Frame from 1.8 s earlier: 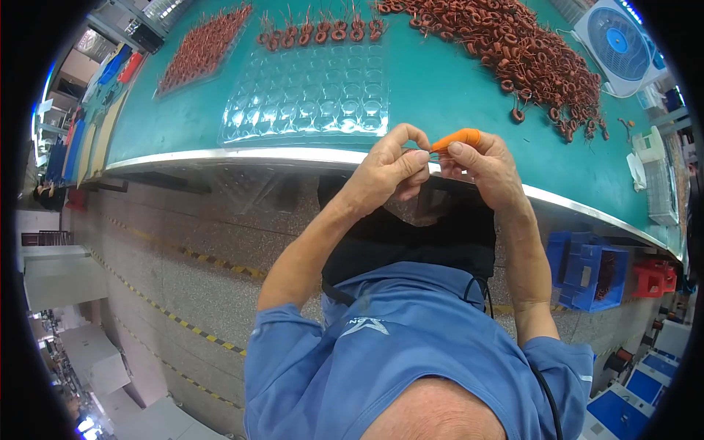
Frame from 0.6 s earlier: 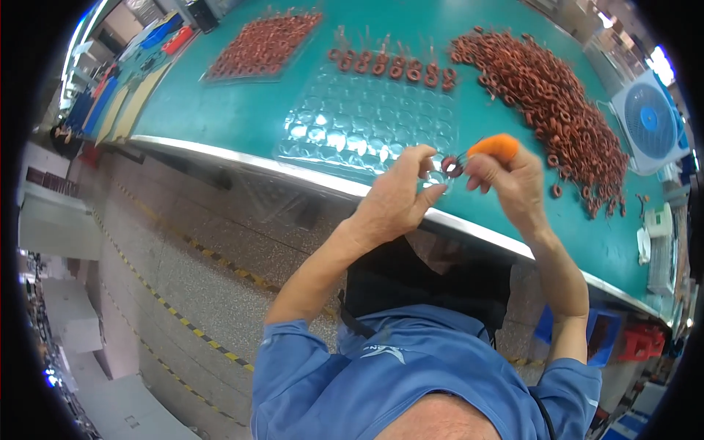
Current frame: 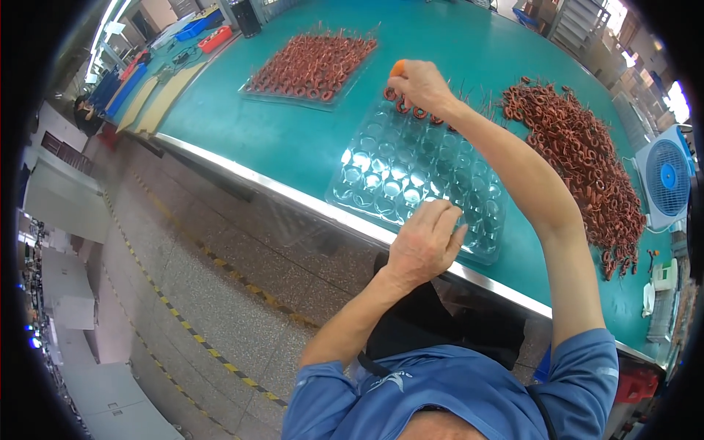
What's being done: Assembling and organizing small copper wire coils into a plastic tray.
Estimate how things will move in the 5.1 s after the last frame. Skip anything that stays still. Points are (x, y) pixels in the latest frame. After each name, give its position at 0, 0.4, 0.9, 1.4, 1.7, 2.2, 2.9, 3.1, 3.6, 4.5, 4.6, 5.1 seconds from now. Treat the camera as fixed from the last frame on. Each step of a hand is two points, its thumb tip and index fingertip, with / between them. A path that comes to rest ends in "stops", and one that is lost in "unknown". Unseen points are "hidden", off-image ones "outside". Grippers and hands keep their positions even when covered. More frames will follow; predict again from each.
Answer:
copper wire ring coil: (585, 258) (585, 256) (585, 253) (561, 286) (543, 284) (534, 293) (538, 288) (536, 286) (525, 277) (521, 269) (523, 269) (525, 276)
left hand: (460, 227)/(459, 211) (449, 222)/(451, 209) (441, 215)/(444, 207) (544, 269)/(549, 258) (545, 285)/(548, 271) (537, 303)/(539, 279) (537, 284)/(546, 271) (534, 282)/(541, 270) (531, 279)/(528, 271) (528, 275)/(529, 261) stops
right hand: (393, 81)/(394, 83) (485, 68)/(487, 47) (579, 251)/(592, 241) (565, 274)/(561, 265) (585, 282)/(568, 268) (553, 287)/(535, 282) (538, 299)/(552, 291) (539, 293)/(548, 288) (541, 280)/(537, 273) (542, 271)/(527, 262) (541, 269)/(526, 262) (561, 280)/(543, 277)

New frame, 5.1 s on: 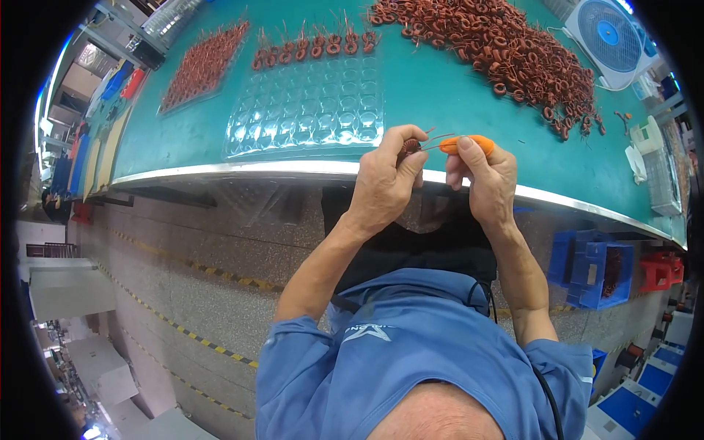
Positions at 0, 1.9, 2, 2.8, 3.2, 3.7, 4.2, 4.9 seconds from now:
copper wire ring coil: (410, 147) (415, 177) (415, 178) (420, 172) (427, 184) (435, 175) (411, 174) (399, 196)
left hand: (423, 151)/(421, 136) (427, 178)/(424, 166) (426, 178)/(423, 166) (427, 171)/(422, 156) (432, 200)/(437, 167) (429, 177)/(431, 164) (413, 175)/(415, 166) (396, 202)/(401, 196)
right hand: (466, 137)/(446, 144) (431, 157)/(431, 155) (430, 157)/(430, 155) (434, 165)/(434, 171) (446, 169)/(442, 181) (452, 158)/(453, 174) (424, 172)/(420, 154) (480, 112)/(472, 88)

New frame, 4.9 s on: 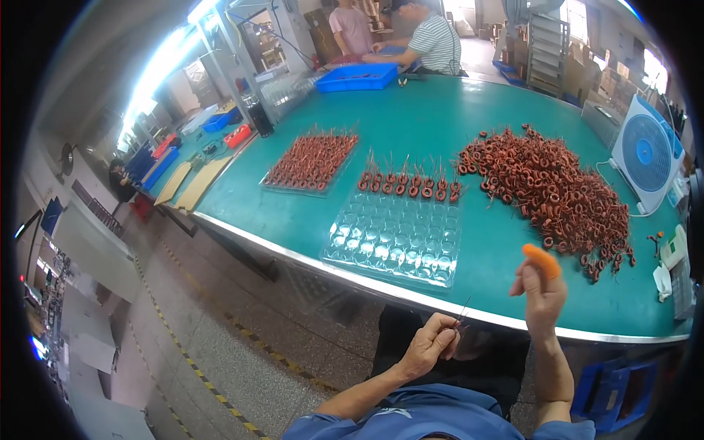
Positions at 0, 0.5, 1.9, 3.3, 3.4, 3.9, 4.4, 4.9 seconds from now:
copper wire ring coil: (454, 326) (431, 319) (494, 288) (485, 283) (483, 284) (474, 276) (465, 276) (463, 274)
left hand: (451, 330)/(456, 326) (428, 324)/(431, 316) (489, 300)/(491, 303) (482, 293)/(484, 290) (479, 293)/(483, 291) (470, 287)/(473, 285) (462, 286)/(466, 282) (461, 286)/(462, 283)
right hand: (528, 269)/(526, 250) (500, 275)/(497, 263) (494, 291)/(486, 294) (503, 294)/(507, 277) (495, 299)/(500, 278) (648, 165)/(607, 102) (475, 288)/(480, 252) (469, 281)/(470, 267)

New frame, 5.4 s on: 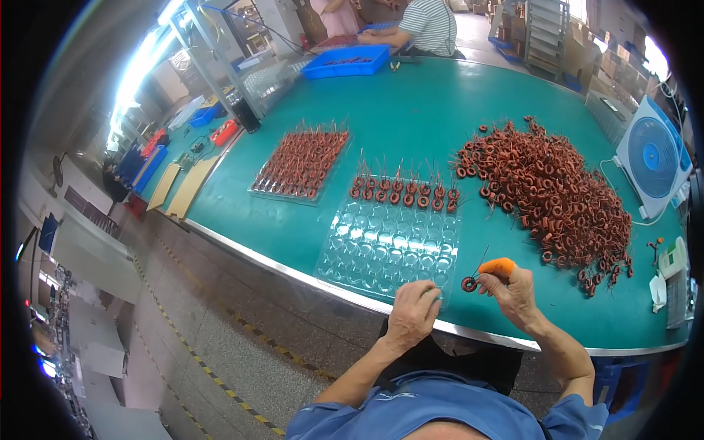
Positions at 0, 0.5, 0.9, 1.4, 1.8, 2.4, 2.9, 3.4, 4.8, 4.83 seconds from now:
copper wire ring coil: (469, 284) (441, 230) (381, 195) (347, 206) (350, 200) stops
copper wire ring coil: hidden hidden hidden hidden hidden hidden hidden (543, 170) (454, 276) (453, 277)
left hand: (438, 302)/(439, 291) (440, 295)/(440, 287) (441, 299)/(441, 291) (438, 303)/(440, 294) (438, 302)/(439, 291) (444, 307)/(442, 290) (444, 291)/(442, 263) (452, 282)/(443, 260) (464, 278)/(463, 266) (464, 281)/(463, 267)
right hand: (481, 277)/(481, 270) (461, 220)/(460, 214) (384, 178)/(384, 177) (346, 194)/(349, 194) (395, 182)/(394, 165) (504, 194)/(506, 189) (523, 189)/(518, 184) (545, 158)/(542, 150) (471, 260)/(471, 253) (472, 259)/(471, 253)

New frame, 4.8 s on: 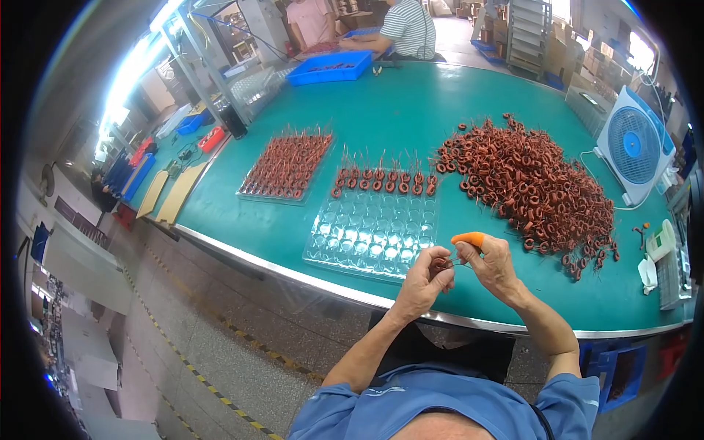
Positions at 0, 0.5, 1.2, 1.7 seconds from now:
copper wire ring coil: (439, 264) (443, 268) (440, 256) (442, 250)
left hand: (450, 267)/(448, 254) (456, 276)/(451, 247) (447, 258)/(446, 247) (447, 249)/(448, 252)

